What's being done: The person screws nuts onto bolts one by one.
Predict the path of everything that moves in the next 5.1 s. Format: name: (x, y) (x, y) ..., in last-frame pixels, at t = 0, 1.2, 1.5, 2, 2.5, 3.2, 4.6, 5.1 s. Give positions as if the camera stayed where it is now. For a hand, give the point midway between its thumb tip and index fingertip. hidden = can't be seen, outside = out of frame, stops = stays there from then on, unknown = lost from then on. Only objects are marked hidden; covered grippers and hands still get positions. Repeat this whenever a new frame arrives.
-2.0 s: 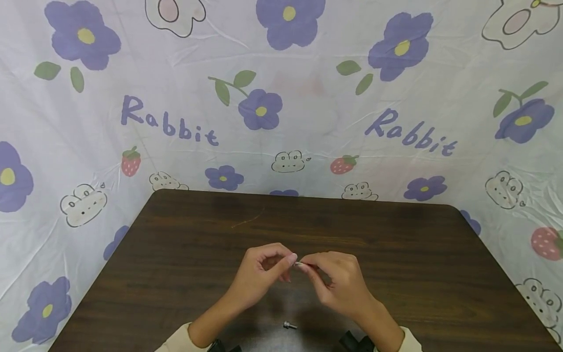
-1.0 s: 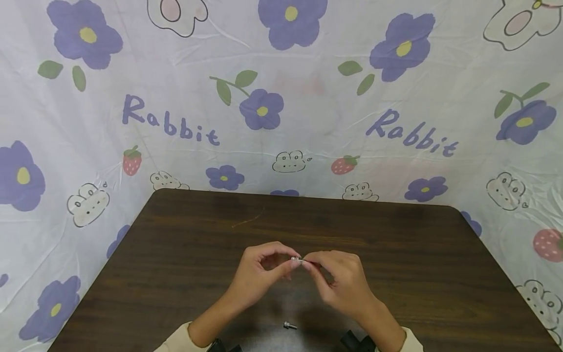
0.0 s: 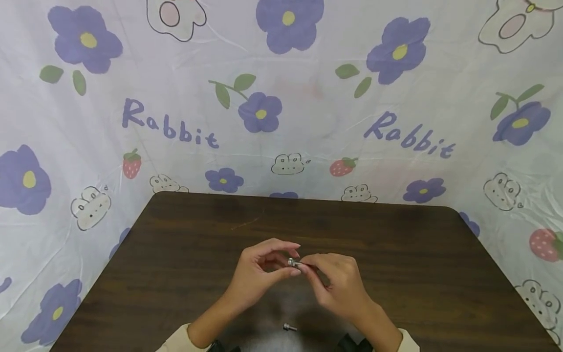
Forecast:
silver bolt with nut: (294, 263) (295, 262) (296, 261) (298, 261) (296, 261) (295, 258) (288, 298) (288, 302)
left hand: (300, 251) (296, 244) (299, 253) (298, 253) (296, 249) (294, 251) (289, 287) (287, 290)
right hand: (302, 258) (304, 258) (305, 257) (304, 258) (304, 257) (302, 255) (297, 291) (295, 293)

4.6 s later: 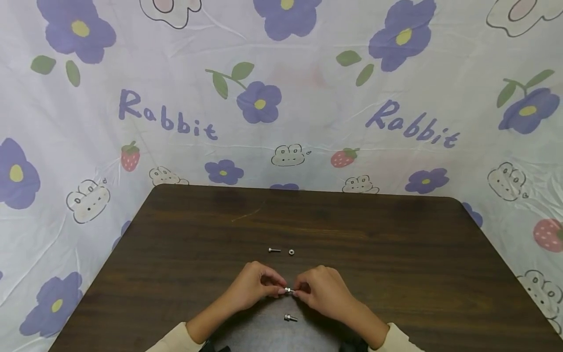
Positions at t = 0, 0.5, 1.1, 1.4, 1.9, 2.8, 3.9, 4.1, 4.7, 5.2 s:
silver bolt: (274, 250) (274, 250) (274, 250) (274, 250) (274, 250) (274, 250) (271, 250) (271, 251) (278, 253) (288, 248)
left hand: (289, 279) (288, 282) (279, 256) (276, 244) (277, 242) (277, 244) (274, 243) (274, 244) (280, 244) (287, 240)
right hand: (297, 283) (296, 285) (300, 277) (302, 260) (303, 249) (295, 247) (294, 244) (294, 243) (295, 246) (295, 240)

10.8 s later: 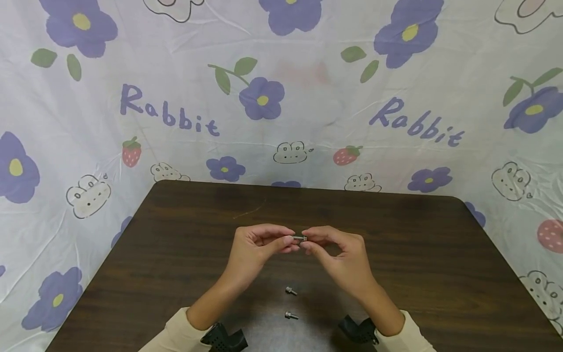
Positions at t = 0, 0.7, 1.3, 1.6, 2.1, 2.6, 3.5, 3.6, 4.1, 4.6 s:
silver bolt: (297, 238) (300, 241) (300, 241) (300, 240) (299, 242) (300, 240) (299, 249) (298, 248) (298, 243) (302, 240)
left hand: (295, 230) (298, 234) (297, 233) (297, 233) (299, 235) (298, 233) (299, 241) (299, 241) (300, 235) (300, 232)

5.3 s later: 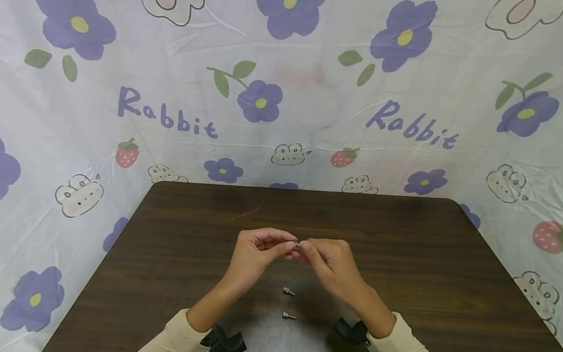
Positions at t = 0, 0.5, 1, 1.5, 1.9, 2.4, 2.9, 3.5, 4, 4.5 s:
right hand: (302, 243) (299, 240) (302, 240) (300, 245) (302, 242) (300, 240) (304, 243) (306, 232) (304, 241) (319, 234)

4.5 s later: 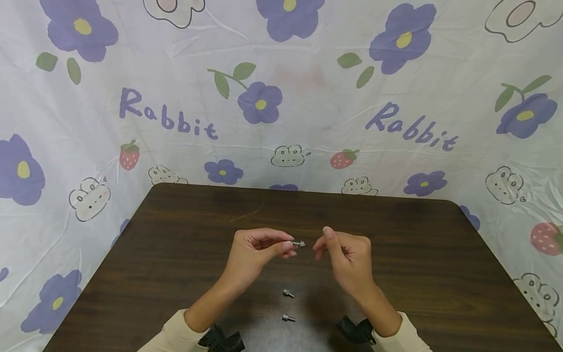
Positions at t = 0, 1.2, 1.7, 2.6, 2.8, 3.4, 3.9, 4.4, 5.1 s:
right hand: (318, 235) (307, 244) (300, 243) (299, 241) (299, 243) (308, 241) (302, 240) stops

